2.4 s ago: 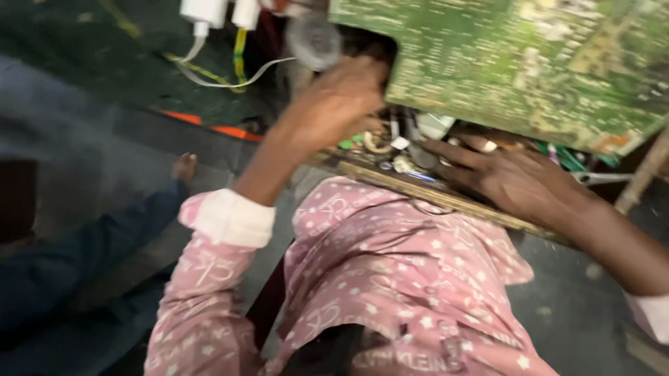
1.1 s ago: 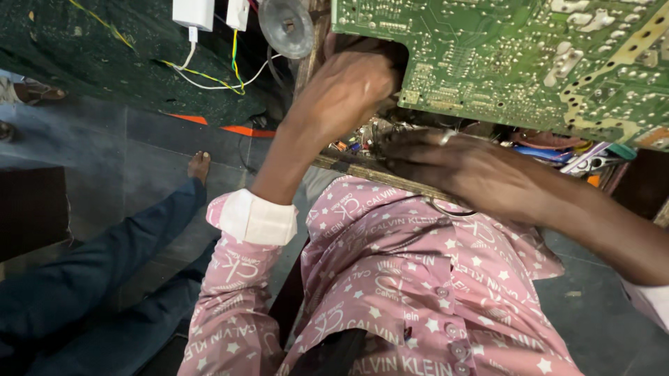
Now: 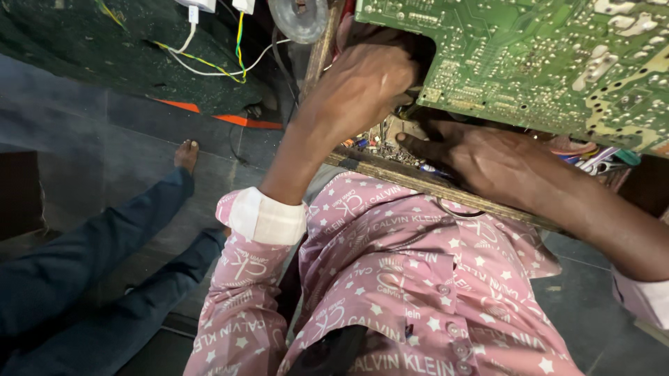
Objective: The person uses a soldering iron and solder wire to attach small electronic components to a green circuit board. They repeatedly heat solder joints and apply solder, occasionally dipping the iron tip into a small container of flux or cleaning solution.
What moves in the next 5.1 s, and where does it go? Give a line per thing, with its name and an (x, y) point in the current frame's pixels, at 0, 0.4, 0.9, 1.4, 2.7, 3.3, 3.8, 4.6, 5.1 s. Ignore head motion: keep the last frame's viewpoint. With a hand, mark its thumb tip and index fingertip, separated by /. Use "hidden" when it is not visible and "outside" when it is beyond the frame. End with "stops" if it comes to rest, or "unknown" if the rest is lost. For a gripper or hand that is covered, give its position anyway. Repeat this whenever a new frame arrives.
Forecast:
small thin wire lead: hidden hidden hidden hidden hidden hidden hidden (642, 205) outside
left hand: (388, 100)/(402, 77) (399, 102)/(401, 78) (393, 101)/(392, 95) (387, 109)/(395, 87) (393, 139)/(395, 121) (391, 138)/(392, 118) (385, 163)/(396, 147) (637, 209)/(635, 201) (646, 187)/(651, 177)
right hand: (446, 151)/(410, 138) (424, 150)/(400, 130) (431, 153)/(404, 141) (425, 151)/(411, 133) (429, 158)/(415, 143) (436, 166)/(411, 143) (419, 170)/(412, 163) (656, 214)/(658, 207) unknown

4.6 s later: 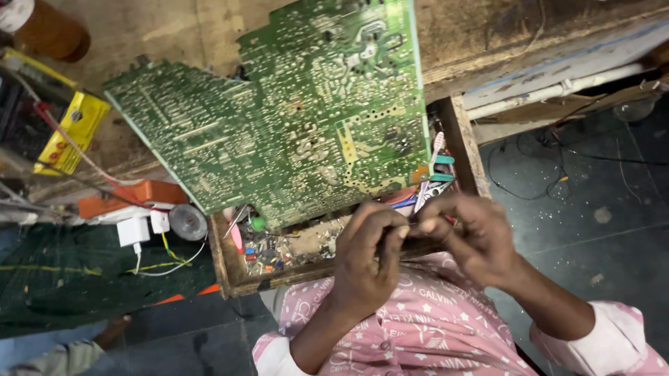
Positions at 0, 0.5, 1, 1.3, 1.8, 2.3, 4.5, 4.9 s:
small round flux tin: outside outside (498, 88) (454, 161) (437, 177) (436, 184) outside outside
small thin wire lead: (412, 218) (420, 202) (429, 183) (435, 171) (418, 179) (419, 179) (398, 150) (400, 154)
left hand: (399, 225)/(398, 221) (392, 212)/(388, 206) (416, 189)/(412, 187) (428, 171)/(426, 170) (412, 179)/(409, 180) (410, 180)/(407, 186) (393, 162)/(392, 155) (395, 166)/(392, 159)

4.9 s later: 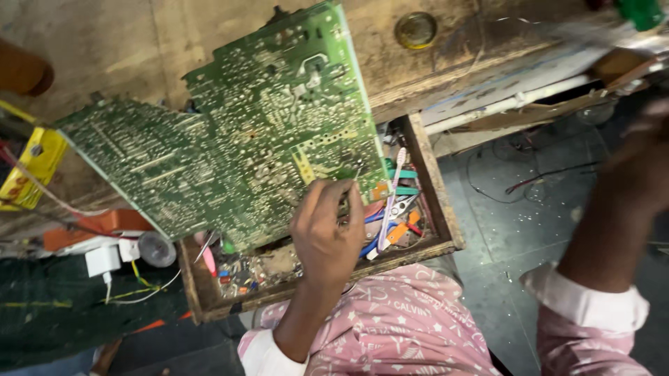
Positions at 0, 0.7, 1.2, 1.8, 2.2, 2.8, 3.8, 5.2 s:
black-handled soldering iron: (632, 40) (586, 57) (578, 63) (581, 94) (533, 139) (483, 169) (468, 170) (464, 176)
small thin wire lead: (356, 176) (356, 175) (356, 175) (360, 170) (358, 166) (357, 164) stops
left hand: (353, 188)/(349, 181) (350, 190)/(346, 182) (351, 188)/(348, 182) (356, 181)/(351, 176) (355, 177)/(351, 173) stops
right hand: outside/(656, 90) (635, 77)/(630, 63) (635, 78)/(636, 65) (644, 126)/(609, 123) (584, 156)/(583, 150) (529, 180)/(534, 170) (508, 183)/(519, 169) (509, 192)/(520, 175)

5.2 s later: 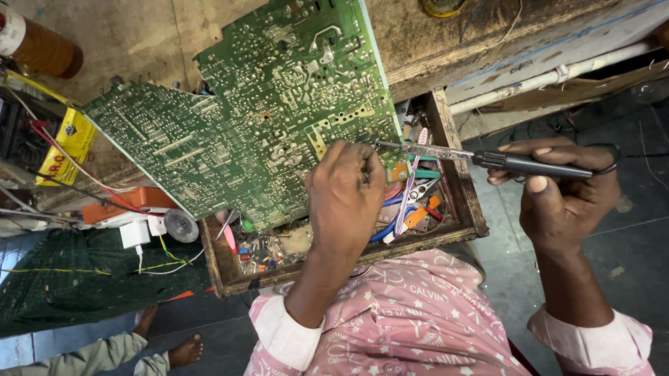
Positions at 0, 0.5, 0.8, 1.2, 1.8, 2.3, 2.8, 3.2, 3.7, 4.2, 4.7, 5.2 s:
black-handled soldering iron: (489, 160) (489, 161) (490, 159) (494, 156) (499, 157) (500, 156) (513, 151) (519, 150) (541, 139) (563, 118) (481, 84) (438, 89)
left hand: (373, 157)/(370, 155) (374, 157)/(368, 157) (376, 156)/(369, 157) (374, 156)/(369, 158) (377, 158)/(371, 161) (373, 153)/(368, 152) (370, 161)/(367, 151) (383, 156)/(371, 150) (374, 152)/(369, 150) (357, 157)/(354, 148) (359, 159)/(355, 150) (355, 152)/(349, 146)
right hand: (537, 177)/(550, 159) (537, 178)/(550, 158) (537, 177)/(551, 158) (543, 174)/(559, 154) (546, 176)/(562, 154) (549, 173)/(565, 153) (565, 168)/(576, 156) (568, 166)/(582, 152) (593, 161)/(605, 148) (620, 163)/(612, 143) (400, 195)/(440, 136) (381, 184)/(404, 139)

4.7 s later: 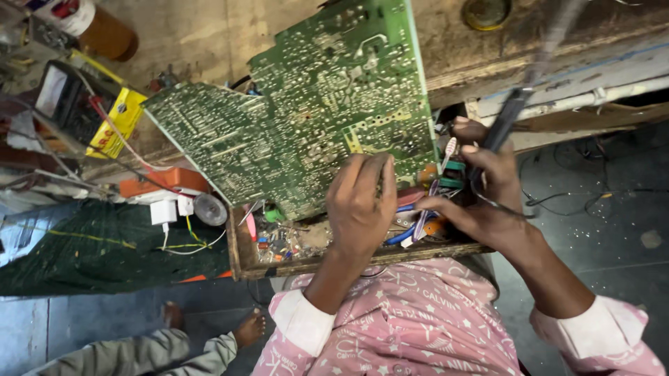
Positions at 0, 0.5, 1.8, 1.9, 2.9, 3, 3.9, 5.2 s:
green circuit board: (298, 120) (293, 119) (244, 101) (244, 101) (244, 104) stops
black-handled soldering iron: (514, 104) (471, 105) (431, 75) (431, 74) (429, 79) (431, 79) (458, 96) (475, 113)
left hand: (386, 165)/(384, 156) (383, 158)/(379, 151) (330, 129)/(327, 128) (330, 128)/(329, 126) (334, 140)/(332, 137) (333, 145)/(330, 141) (349, 129)/(346, 127) (348, 123)/(341, 129)
right hand: (422, 204)/(469, 151) (404, 190)/(435, 150) (358, 173)/(405, 113) (358, 173)/(405, 115) (358, 176)/(406, 114) (358, 177)/(405, 117) (461, 156)/(461, 133) (540, 114)/(515, 111)

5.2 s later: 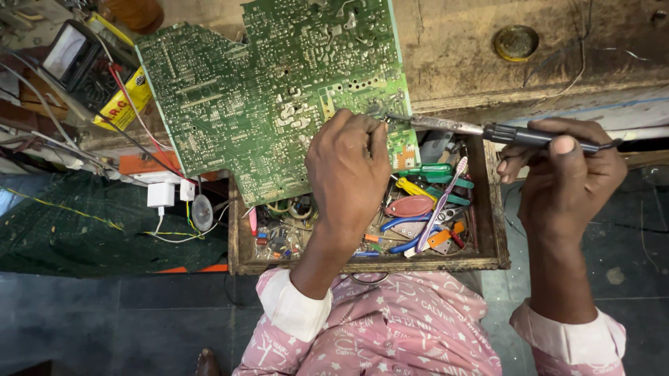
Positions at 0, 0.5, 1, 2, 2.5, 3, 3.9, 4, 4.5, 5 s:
black-handled soldering iron: (500, 133) (495, 143) (494, 140) (498, 130) (496, 130) (497, 131) (507, 130) (508, 131) (511, 134) (516, 137)
left hand: (380, 125)/(372, 130) (374, 127)/(371, 130) (375, 128)/(373, 133) (374, 127)/(372, 128) (372, 129)/(367, 133) (373, 128)/(367, 134) (372, 129)/(366, 135) (371, 129)/(366, 135) (373, 129)/(368, 136) (369, 134)/(366, 132)
right hand: (564, 139)/(537, 135) (552, 152)/(535, 141) (557, 149)/(534, 142) (563, 127)/(545, 126) (561, 128)/(542, 127) (564, 129)/(543, 129) (579, 132)/(555, 133) (581, 134)/(558, 135) (584, 137)/(561, 138) (593, 141)/(564, 144)

